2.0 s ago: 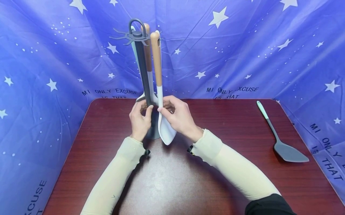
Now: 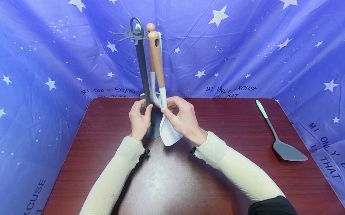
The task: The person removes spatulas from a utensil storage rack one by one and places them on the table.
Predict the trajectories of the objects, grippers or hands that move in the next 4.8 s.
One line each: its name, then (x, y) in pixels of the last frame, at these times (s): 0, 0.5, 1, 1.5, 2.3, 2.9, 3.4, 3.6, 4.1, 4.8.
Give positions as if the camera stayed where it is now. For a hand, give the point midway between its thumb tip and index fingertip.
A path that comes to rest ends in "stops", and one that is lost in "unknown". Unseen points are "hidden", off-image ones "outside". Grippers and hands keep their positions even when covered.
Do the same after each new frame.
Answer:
white spatula with wooden handle: (163, 92) (164, 92) (169, 92) (176, 95) (188, 98) (197, 101) (208, 105) (211, 107) (220, 110) (236, 116)
right hand: (168, 107) (169, 106) (173, 107) (179, 109) (192, 109) (202, 111) (212, 113) (216, 114) (225, 117) (240, 122)

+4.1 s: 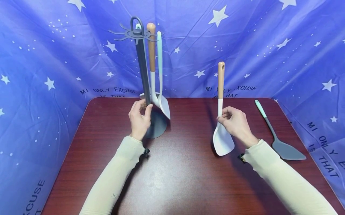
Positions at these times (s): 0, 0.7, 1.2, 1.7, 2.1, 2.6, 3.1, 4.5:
white spatula with wooden handle: (220, 109) (235, 115) (247, 119) (256, 120) (259, 121) (262, 122) (262, 124) (256, 126)
right hand: (224, 116) (239, 122) (251, 125) (259, 126) (263, 127) (267, 128) (266, 130) (262, 131)

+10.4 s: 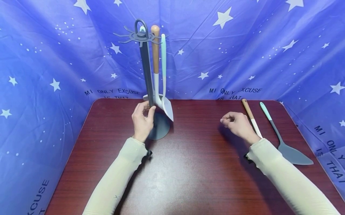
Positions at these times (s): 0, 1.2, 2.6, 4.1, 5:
right hand: (227, 121) (210, 117) (192, 112) (172, 100) (167, 92)

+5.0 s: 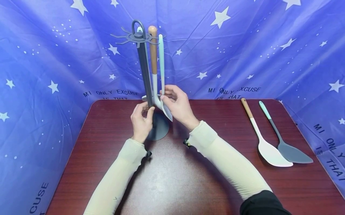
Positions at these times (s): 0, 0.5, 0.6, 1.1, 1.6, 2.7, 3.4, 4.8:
white spatula with mint green handle: (163, 81) (163, 82) (163, 83) (163, 84) (164, 87) (167, 93) (169, 97) (179, 98)
right hand: (166, 93) (165, 94) (166, 95) (166, 97) (167, 100) (172, 104) (174, 108) (184, 109)

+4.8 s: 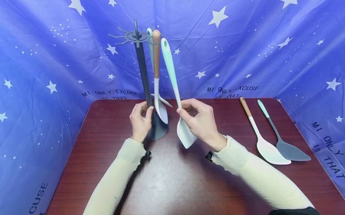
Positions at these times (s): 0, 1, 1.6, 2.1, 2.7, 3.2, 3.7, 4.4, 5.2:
white spatula with mint green handle: (178, 97) (202, 105) (216, 111) (226, 114) (233, 122) (236, 126) (237, 129) stops
right hand: (183, 108) (207, 113) (221, 116) (230, 119) (238, 126) (242, 130) (242, 133) (243, 135) (243, 136)

